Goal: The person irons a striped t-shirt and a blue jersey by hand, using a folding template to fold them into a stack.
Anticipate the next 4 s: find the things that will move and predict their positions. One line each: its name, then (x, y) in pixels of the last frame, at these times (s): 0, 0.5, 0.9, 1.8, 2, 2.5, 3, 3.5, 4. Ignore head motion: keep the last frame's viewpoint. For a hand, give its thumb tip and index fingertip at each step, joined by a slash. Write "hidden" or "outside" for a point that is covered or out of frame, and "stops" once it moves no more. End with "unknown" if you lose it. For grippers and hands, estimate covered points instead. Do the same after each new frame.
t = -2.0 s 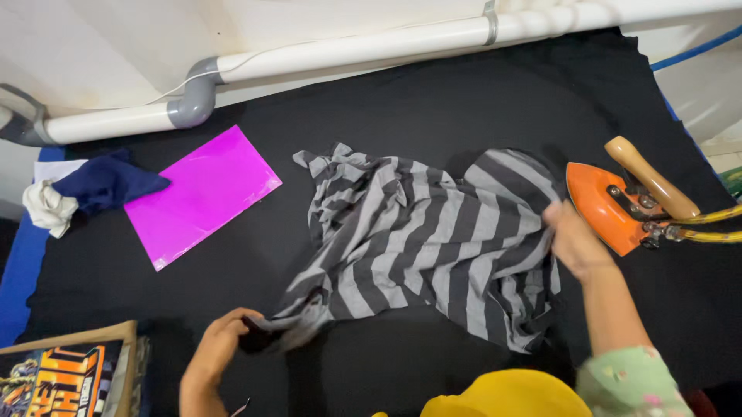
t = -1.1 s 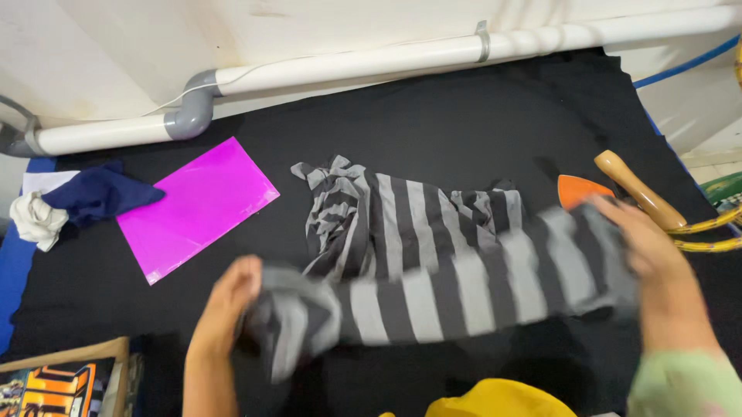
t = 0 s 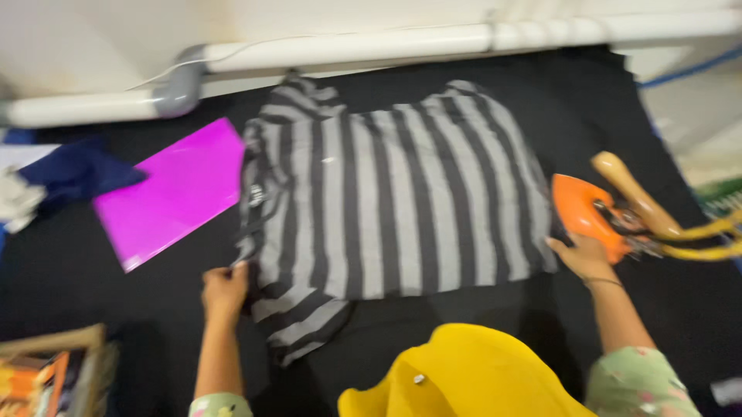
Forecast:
gray and black striped t-shirt: (388, 203) (384, 201) (391, 206) (414, 313) (392, 226) (407, 180) (406, 180) (408, 202) (398, 214)
orange iron with wooden handle: (603, 212) (603, 212) (603, 212) (603, 212) (603, 212) (605, 208) (621, 206) stops
left hand: (239, 267)/(231, 275) (234, 272)/(235, 274) (239, 280)/(242, 300) (74, 335)/(54, 310) (124, 219)/(97, 180) (264, 231)/(252, 215) (276, 241)/(279, 258) (159, 223)/(175, 222) (143, 213)/(159, 220)
right hand: (551, 240)/(566, 238) (566, 254)/(580, 260) (577, 269)/(589, 262) (697, 268)/(695, 277) (733, 101)/(700, 100) (610, 178)/(619, 151) (559, 257)/(575, 281) outside (718, 167)/(696, 168)

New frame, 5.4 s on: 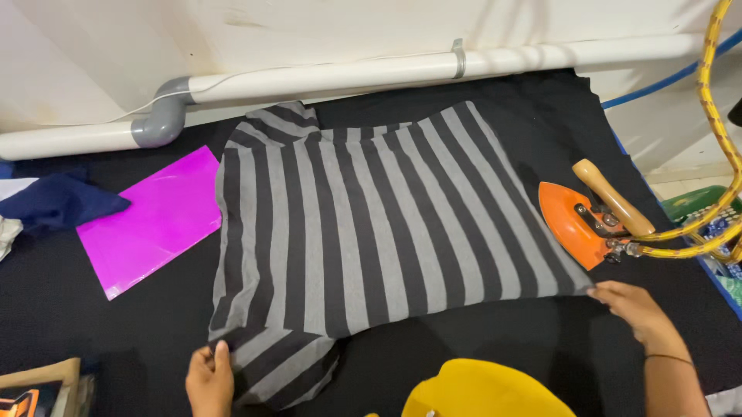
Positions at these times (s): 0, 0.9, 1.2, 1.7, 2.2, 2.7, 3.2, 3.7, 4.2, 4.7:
gray and black striped t-shirt: (377, 232) (378, 242) (374, 245) (370, 246) (386, 222) (400, 220) (390, 223) (379, 222) (376, 243) (387, 236)
orange iron with wooden handle: (587, 220) (587, 220) (587, 220) (587, 220) (587, 220) (587, 220) (587, 220) (587, 220) (587, 220) (445, 199)
left hand: (221, 344)/(218, 355) (236, 354)/(226, 377) (237, 390)/(222, 399) (193, 230)/(180, 214) (334, 143)/(340, 132) (305, 130)/(301, 126) (275, 136)/(266, 122) (228, 159)/(220, 158) (218, 212)/(211, 222) (214, 214)/(205, 219)
right hand: (592, 289)/(593, 287) (569, 287)/(575, 284) (559, 290)/(575, 296) (500, 176)/(500, 172) (506, 102)/(506, 107) (525, 100)/(524, 103) (507, 111)/(514, 106) (478, 121)/(479, 113) (572, 190)/(577, 161) unknown

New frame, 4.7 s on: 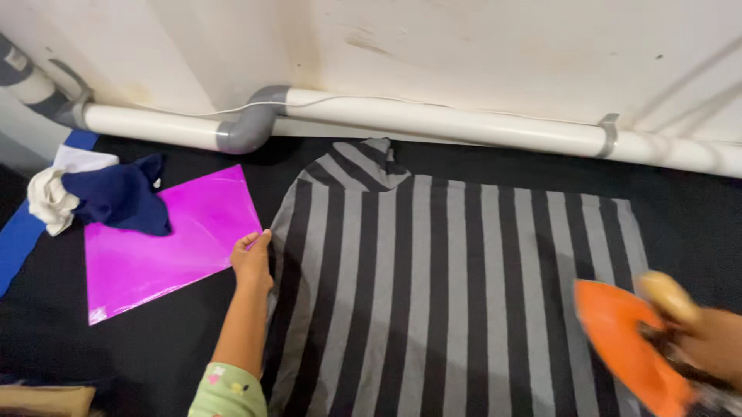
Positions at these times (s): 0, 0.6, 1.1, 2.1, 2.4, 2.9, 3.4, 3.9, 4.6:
gray and black striped t-shirt: (446, 313) (434, 296) (434, 296) (434, 296) (434, 296) (452, 326) (439, 316) (448, 314) (409, 328)
orange iron with wooden handle: (540, 306) (350, 221) (553, 238) (606, 376) outside outside outside outside (363, 216)
left hand: (266, 233)/(255, 236) (284, 215)/(290, 209) (301, 215)/(299, 191) (296, 215)/(288, 193) (241, 309)/(231, 307) (219, 411)/outside (245, 348)/(242, 353) (273, 284)/(264, 286) (239, 282)/(241, 286)

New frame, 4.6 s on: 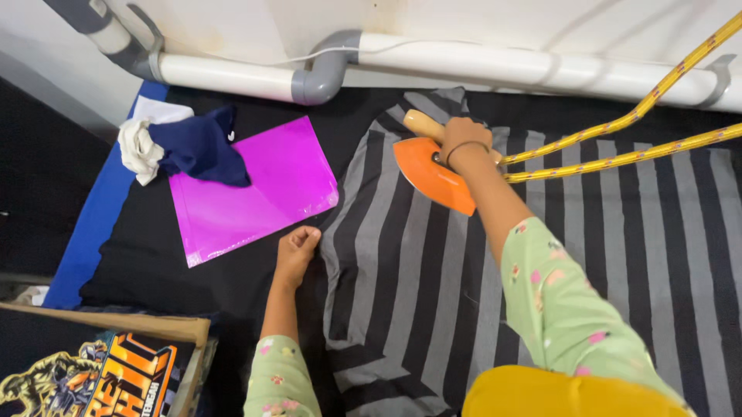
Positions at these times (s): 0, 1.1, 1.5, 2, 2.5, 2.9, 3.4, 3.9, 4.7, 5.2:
gray and black striped t-shirt: (493, 278) (511, 267) (528, 267) (551, 288) (516, 275) (516, 275) (516, 275) (516, 275) (528, 275) (528, 232)
orange iron with wooden handle: (438, 168) outside outside stops
magenta folding template sheet: (253, 189) (253, 189) (253, 189) (253, 189) (253, 189) (249, 180) (382, 232) (383, 247) (399, 246) (399, 246)
left hand: (319, 233)/(321, 236) (320, 317)/(312, 323) (312, 340)/(306, 361) (381, 304)/(377, 278) (339, 275)/(339, 249) (335, 273)/(337, 246) (274, 262)/(288, 257) (299, 260)/(294, 249) (348, 378)/(336, 377) (352, 228)/(355, 226)
right hand: (438, 157)/(453, 140) outside outside outside (424, 205)/(422, 204) (293, 169)/(311, 158) (456, 244)/(464, 237) (450, 266)/(477, 248) outside outside

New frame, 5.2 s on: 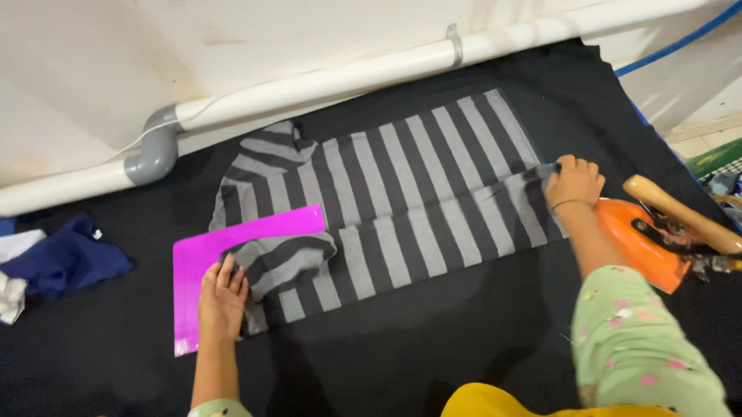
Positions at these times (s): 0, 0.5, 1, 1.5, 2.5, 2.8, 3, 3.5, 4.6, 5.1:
gray and black striped t-shirt: (383, 214) (379, 216) (374, 215) (379, 206) (384, 205) (384, 205) (384, 205) (384, 205) (368, 207) (368, 204)
orange iron with wooden handle: (655, 237) (655, 237) (655, 237) (655, 237) (655, 237) (649, 231) (639, 226) (472, 235) (572, 202) (572, 202)
magenta folding template sheet: (238, 261) (226, 266) (151, 291) stops
left hand: (215, 274)/(218, 272) (188, 296)/(188, 272) (267, 289)/(267, 273) (400, 260)/(400, 229) (404, 279)/(399, 236) (399, 267)/(392, 234) (347, 262)/(342, 261) (259, 282)/(246, 258) (246, 246)/(244, 235) (252, 227)/(245, 223)
right hand: (556, 181)/(560, 170) (528, 196)/(536, 176) (551, 182)/(556, 183) (556, 161)/(559, 162) (523, 214)/(525, 192) (650, 214)/(665, 180) (655, 210)/(665, 205) (477, 220)/(472, 211) (445, 185)/(442, 177) (316, 227)/(326, 215)

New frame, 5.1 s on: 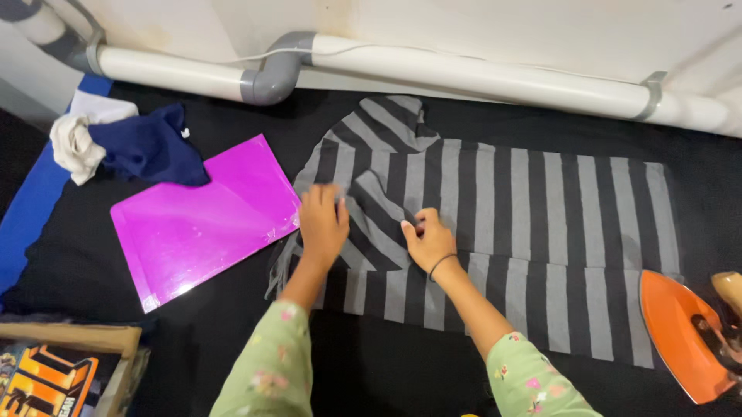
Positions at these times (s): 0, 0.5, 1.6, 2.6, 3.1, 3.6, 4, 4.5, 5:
orange iron with wooden handle: (698, 334) (698, 334) (698, 334) (698, 334) (698, 334) outside (738, 316) (719, 317) (699, 319)
magenta folding template sheet: (205, 220) (205, 220) (205, 220) (205, 220) (205, 220) (205, 220) (205, 220) (235, 204) (369, 230)
left hand: (344, 204)/(340, 197) (342, 241)/(339, 239) (322, 225)/(324, 230) (328, 254)/(321, 243) (351, 259)/(343, 227) (290, 269)/(284, 240) (211, 276)/(190, 263) (268, 302)/(259, 301) (263, 302)/(258, 303)
right hand: (402, 229)/(417, 220) (392, 228)/(397, 211) (351, 297)/(353, 283) (389, 300)/(397, 290) (623, 267)/(652, 250) outside (318, 199)/(318, 191) (296, 172)/(307, 170) (450, 249)/(450, 248)

